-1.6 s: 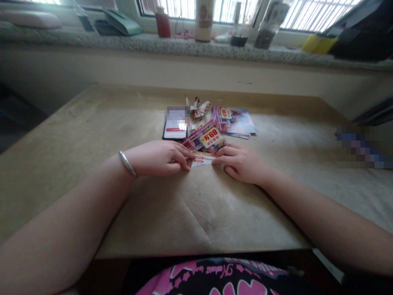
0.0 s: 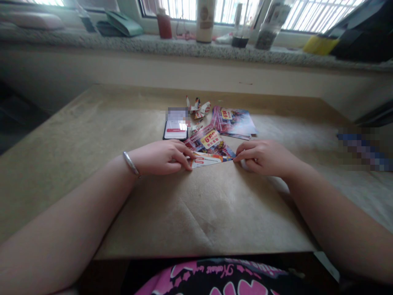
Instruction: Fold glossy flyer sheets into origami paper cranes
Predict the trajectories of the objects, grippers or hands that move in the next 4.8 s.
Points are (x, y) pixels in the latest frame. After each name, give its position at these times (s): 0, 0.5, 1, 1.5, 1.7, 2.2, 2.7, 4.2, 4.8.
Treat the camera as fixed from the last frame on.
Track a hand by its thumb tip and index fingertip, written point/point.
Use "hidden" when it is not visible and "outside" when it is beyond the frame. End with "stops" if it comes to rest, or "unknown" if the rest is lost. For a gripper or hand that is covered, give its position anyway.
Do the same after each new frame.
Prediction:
colorful glossy flyer sheet: (209, 147) (210, 146) (212, 145) (224, 160) (224, 163) (218, 169) (220, 157) (219, 149) (224, 152)
left hand: (181, 164)/(191, 173) (181, 162)/(190, 172) (198, 166)/(205, 158) (201, 164)/(209, 167) (200, 162)/(207, 166) (197, 160)/(206, 160) (201, 164)/(209, 159) (200, 160)/(206, 158) (197, 163)/(208, 159)
right hand: (247, 159)/(235, 163) (250, 159)/(241, 164) (244, 150)/(236, 150) (237, 151)/(227, 141) (235, 151)/(227, 146) (228, 157)/(228, 154) (234, 149)/(233, 147) (226, 167)/(221, 169) (230, 154)/(232, 159)

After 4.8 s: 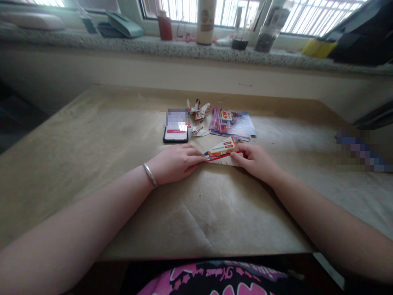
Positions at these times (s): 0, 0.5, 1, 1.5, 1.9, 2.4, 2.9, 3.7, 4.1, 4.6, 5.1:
colorful glossy flyer sheet: (225, 153) (225, 155) (225, 154) (220, 153) (222, 151) (219, 154) (212, 155) (211, 158) stops
right hand: (231, 155)/(232, 161) (232, 155)/(234, 157) (231, 149)/(233, 150) (223, 158)/(220, 156) (217, 157)/(221, 159) (220, 156)/(223, 158) (212, 159)/(217, 159) stops

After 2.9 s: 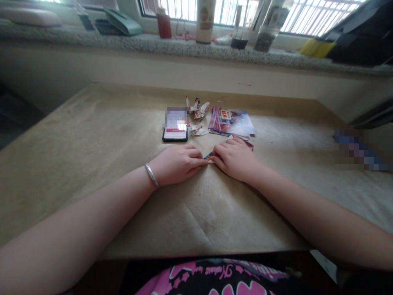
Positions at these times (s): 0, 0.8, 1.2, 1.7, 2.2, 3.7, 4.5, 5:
left hand: (203, 167)/(209, 164) (201, 167)/(206, 165) (200, 166)/(205, 164) (197, 166)/(206, 165) (196, 165)/(205, 165) (191, 165)/(202, 166) (192, 162)/(199, 162) (196, 165)/(201, 163)
right hand: (212, 157)/(217, 158) (211, 158)/(215, 159) (210, 158)/(214, 158) (210, 158)/(214, 158) (211, 158)/(214, 158) (212, 158)/(215, 159) (207, 157)/(209, 158) (212, 157)/(214, 156)

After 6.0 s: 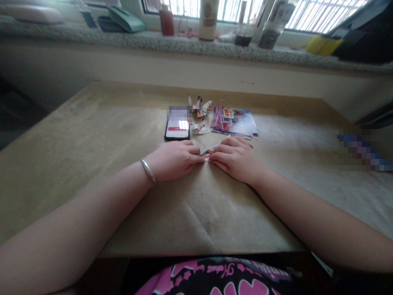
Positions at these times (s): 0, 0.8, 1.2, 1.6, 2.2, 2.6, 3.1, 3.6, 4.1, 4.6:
colorful glossy flyer sheet: (212, 150) (217, 146) (217, 149) (217, 147) (220, 147) (223, 148) stops
left hand: (198, 164)/(205, 163) (197, 164)/(204, 163) (196, 163)/(204, 163) (195, 162)/(203, 164) (195, 163)/(204, 163) (194, 162)/(203, 163) (187, 160)/(198, 165) (185, 160)/(196, 166) stops
right hand: (212, 161)/(211, 160) (215, 163)/(210, 162) (221, 164)/(213, 162) (221, 163)/(214, 161) (231, 161)/(224, 162) (239, 160)/(230, 162) (245, 160)/(233, 162) (252, 160)/(239, 162) (254, 160)/(242, 163) (254, 160)/(246, 164)

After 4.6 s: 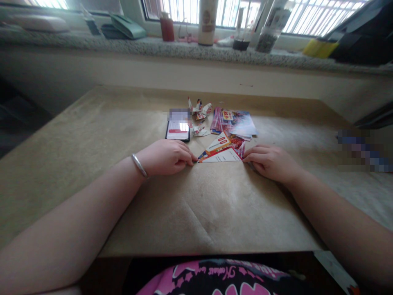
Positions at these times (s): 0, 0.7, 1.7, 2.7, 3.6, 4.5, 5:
colorful glossy flyer sheet: (223, 150) (223, 149) (213, 156) (212, 159) (210, 158) (210, 156) (215, 153)
left hand: (184, 162)/(193, 169) (194, 161)/(199, 163) (202, 172)/(209, 156) (202, 173)/(213, 161) (194, 157)/(201, 154) (189, 154)/(194, 152) (190, 157)/(196, 154)
right hand: (252, 161)/(244, 165) (247, 151)/(244, 151) (227, 152)/(220, 148) (224, 164)/(215, 158) (225, 164)/(218, 165) (232, 169)/(221, 162) (239, 160)/(228, 162)

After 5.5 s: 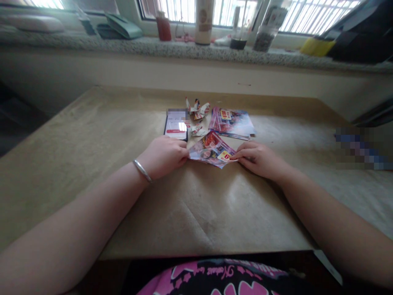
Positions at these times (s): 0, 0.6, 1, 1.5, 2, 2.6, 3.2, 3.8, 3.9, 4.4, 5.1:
colorful glossy flyer sheet: (212, 150) (212, 146) (210, 148) (210, 147) (207, 153) (206, 151) (205, 148) (205, 146) stops
left hand: (185, 157)/(182, 161) (194, 152)/(184, 155) (192, 153)/(182, 154) (182, 155)/(180, 156) (184, 152)/(186, 158) (196, 171)/(203, 165) (198, 175)/(202, 169) (200, 165)/(196, 165) (203, 164)/(195, 166) (195, 154)/(190, 159) (196, 155)/(192, 157)
right hand: (237, 159)/(231, 161) (226, 154)/(235, 158) (223, 155)/(234, 155) (233, 155)/(236, 158) (233, 164)/(230, 166) (229, 164)/(226, 165) (222, 171)/(213, 169) (220, 168)/(215, 169) (219, 168)/(215, 169) (222, 163)/(217, 161) (225, 163)/(216, 161)

